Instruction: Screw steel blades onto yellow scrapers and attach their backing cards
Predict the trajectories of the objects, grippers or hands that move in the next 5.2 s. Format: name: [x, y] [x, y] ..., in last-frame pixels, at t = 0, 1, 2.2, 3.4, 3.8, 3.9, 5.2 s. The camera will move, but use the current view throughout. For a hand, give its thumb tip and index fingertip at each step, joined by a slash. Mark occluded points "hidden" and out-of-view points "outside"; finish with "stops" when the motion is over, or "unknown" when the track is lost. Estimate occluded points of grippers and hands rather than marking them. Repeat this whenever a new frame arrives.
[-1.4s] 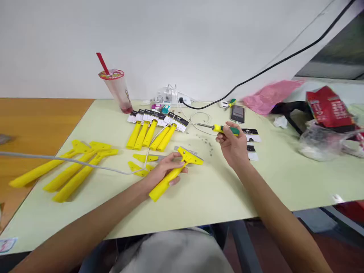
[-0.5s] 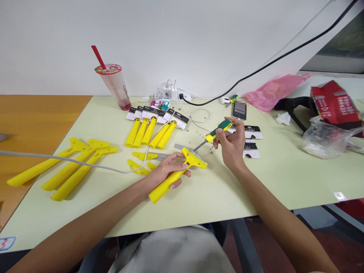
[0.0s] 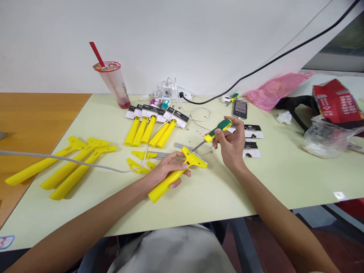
yellow scraper with steel blade: [175, 175] [176, 176] [176, 176] [176, 176] [175, 172] [173, 170] [168, 165]
green and yellow screwdriver: [212, 135] [214, 138] [214, 138] [214, 144] [201, 140] [190, 133] [187, 125]
left hand: [191, 165]/[187, 158] [193, 167]/[188, 160] [192, 167]/[188, 160] [192, 167]/[188, 160] [189, 163]/[184, 156] [186, 160]/[181, 152] [179, 152]/[173, 147]
right hand: [215, 128]/[225, 120] [216, 132]/[228, 119] [216, 133]/[229, 119] [209, 152]/[235, 129] [198, 148]/[203, 123] [194, 137]/[183, 115] [195, 123]/[182, 119]

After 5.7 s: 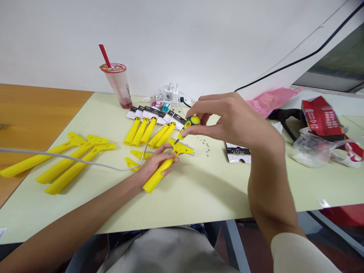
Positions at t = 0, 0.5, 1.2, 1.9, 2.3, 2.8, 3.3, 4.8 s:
right hand: [183, 132]/[190, 126] [181, 122]/[190, 120] [195, 131]/[196, 128] [191, 128]/[189, 124] [195, 132]/[184, 127] [181, 121]/[188, 126] [186, 133]/[176, 125] [186, 136]/[175, 128]

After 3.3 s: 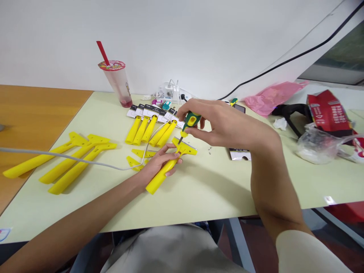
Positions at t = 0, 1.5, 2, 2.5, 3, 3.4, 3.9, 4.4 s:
right hand: [189, 131]/[178, 123] [189, 133]/[177, 126] [191, 133]/[177, 125] [186, 133]/[178, 125] [185, 129]/[175, 123] [187, 132]/[173, 124] [180, 133]/[174, 126] [184, 133]/[174, 124]

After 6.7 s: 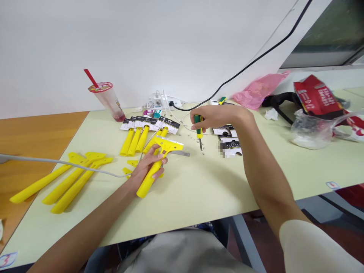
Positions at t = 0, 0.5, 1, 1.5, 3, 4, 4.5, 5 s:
green and yellow screwdriver: [199, 130] [200, 132] [199, 130] [187, 119] [179, 125] [176, 130] [175, 129] [173, 127]
right hand: [193, 130]/[197, 127] [195, 132]/[199, 129] [193, 130]/[198, 126] [181, 117]/[184, 113] [172, 125]/[175, 121] [178, 136]/[171, 129] [177, 136]/[170, 132] [168, 135]/[165, 126]

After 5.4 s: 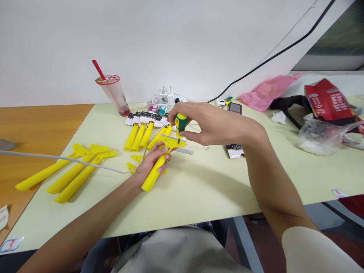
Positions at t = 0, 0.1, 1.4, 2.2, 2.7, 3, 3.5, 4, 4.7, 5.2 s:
right hand: [181, 135]/[171, 125] [182, 133]/[169, 125] [184, 135]/[176, 128] [181, 134]/[169, 122] [182, 132]/[168, 121] [180, 131]/[167, 124] [181, 133]/[166, 124] [175, 133]/[161, 122] [176, 131]/[163, 121] [171, 131]/[164, 117]

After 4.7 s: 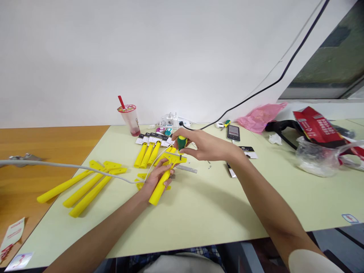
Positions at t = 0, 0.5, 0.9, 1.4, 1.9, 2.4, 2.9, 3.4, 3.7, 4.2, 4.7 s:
right hand: [183, 151]/[172, 143] [179, 150]/[173, 140] [178, 148]/[174, 142] [181, 149]/[176, 144] [185, 149]/[176, 145] [178, 154]/[180, 142] [184, 153]/[176, 144] [181, 154]/[176, 146] [180, 156]/[181, 148] [179, 159]/[182, 150] [177, 159]/[184, 151]

